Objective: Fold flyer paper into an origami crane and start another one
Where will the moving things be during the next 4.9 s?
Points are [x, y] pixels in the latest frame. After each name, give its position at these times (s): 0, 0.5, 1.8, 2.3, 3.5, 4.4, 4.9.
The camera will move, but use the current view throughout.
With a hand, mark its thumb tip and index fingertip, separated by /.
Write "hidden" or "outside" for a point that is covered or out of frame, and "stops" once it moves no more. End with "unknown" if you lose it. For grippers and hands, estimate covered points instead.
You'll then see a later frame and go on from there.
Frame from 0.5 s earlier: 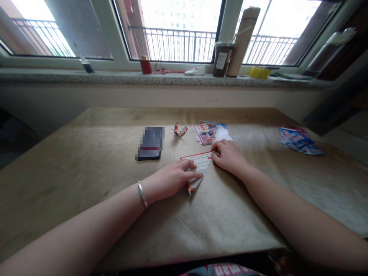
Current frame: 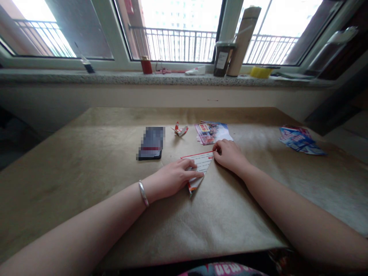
partly folded printed flyer sheet: [197, 167] [197, 167] [197, 168] [197, 167] [196, 160] stops
left hand: [191, 177]/[203, 176] [192, 178]/[204, 176] [192, 178]/[204, 176] [193, 179]/[204, 176] [183, 173]/[197, 172] [191, 176]/[199, 171] [191, 176]/[197, 171]
right hand: [215, 151]/[215, 152] [216, 150]/[214, 151] [208, 167]/[204, 168] [208, 172]/[204, 173] [207, 169]/[202, 170] [202, 166]/[195, 163] [202, 167]/[195, 162]

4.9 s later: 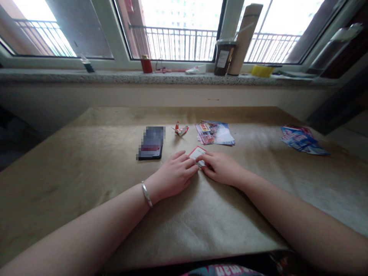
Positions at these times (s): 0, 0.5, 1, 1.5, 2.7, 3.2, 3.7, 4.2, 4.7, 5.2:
left hand: [192, 176]/[198, 172] [190, 174]/[193, 173] [187, 172]/[188, 173] [181, 171]/[179, 175] [174, 170]/[172, 174] [185, 173]/[191, 172] [177, 172]/[183, 175] [171, 168]/[173, 175] [186, 173]/[196, 171] [183, 172]/[192, 171]

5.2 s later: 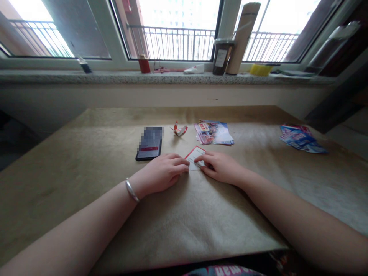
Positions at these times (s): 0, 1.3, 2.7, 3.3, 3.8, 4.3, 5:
left hand: [180, 173]/[190, 172] [173, 174]/[178, 178] [180, 173]/[188, 156] [180, 171]/[184, 151] [176, 163]/[183, 161] [178, 165]/[183, 167] [183, 172]/[185, 170]
right hand: [203, 167]/[195, 163] [214, 168]/[209, 173] [204, 171]/[199, 153] [206, 162]/[205, 162] [209, 163]/[206, 163] [205, 172]/[203, 174] [203, 173]/[203, 175]

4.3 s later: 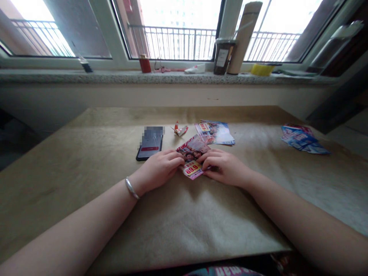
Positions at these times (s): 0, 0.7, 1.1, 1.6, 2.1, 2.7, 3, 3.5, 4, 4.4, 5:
left hand: [179, 165]/[184, 167] [183, 172]/[186, 170] [188, 176]/[186, 175] [188, 172]/[186, 176] [186, 169]/[182, 172] [183, 167]/[184, 170] [183, 170]/[183, 171] [184, 169]/[183, 168] [184, 171]/[183, 167] [183, 171]/[185, 165] [188, 174]/[189, 164]
right hand: [206, 172]/[204, 174] [204, 173]/[204, 175] [201, 175]/[202, 177] [203, 169]/[200, 170] [202, 169]/[198, 171] [201, 169]/[196, 168] [202, 168]/[198, 167] [202, 167]/[200, 167] [203, 167]/[200, 167] [203, 165]/[200, 164] [204, 165]/[202, 165]

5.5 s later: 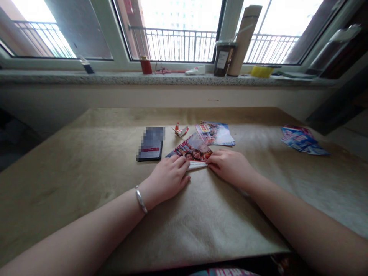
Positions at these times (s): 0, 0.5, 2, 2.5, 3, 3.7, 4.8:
left hand: [191, 177]/[191, 166] [191, 177]/[192, 166] [192, 185]/[197, 172] stops
right hand: [209, 164]/[207, 165] [209, 164]/[207, 166] [206, 168]/[201, 169] [205, 171]/[200, 172] [205, 171]/[202, 172] [209, 168]/[207, 170] [220, 165]/[218, 169]

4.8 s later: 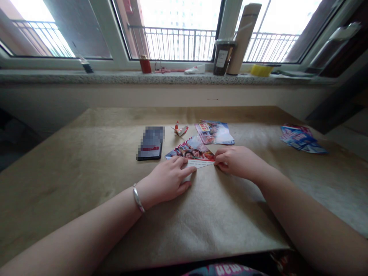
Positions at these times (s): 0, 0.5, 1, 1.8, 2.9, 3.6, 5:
right hand: [219, 164]/[217, 167] [223, 163]/[220, 166] [224, 163]/[220, 166] [217, 160]/[218, 161] [218, 160]/[220, 162] stops

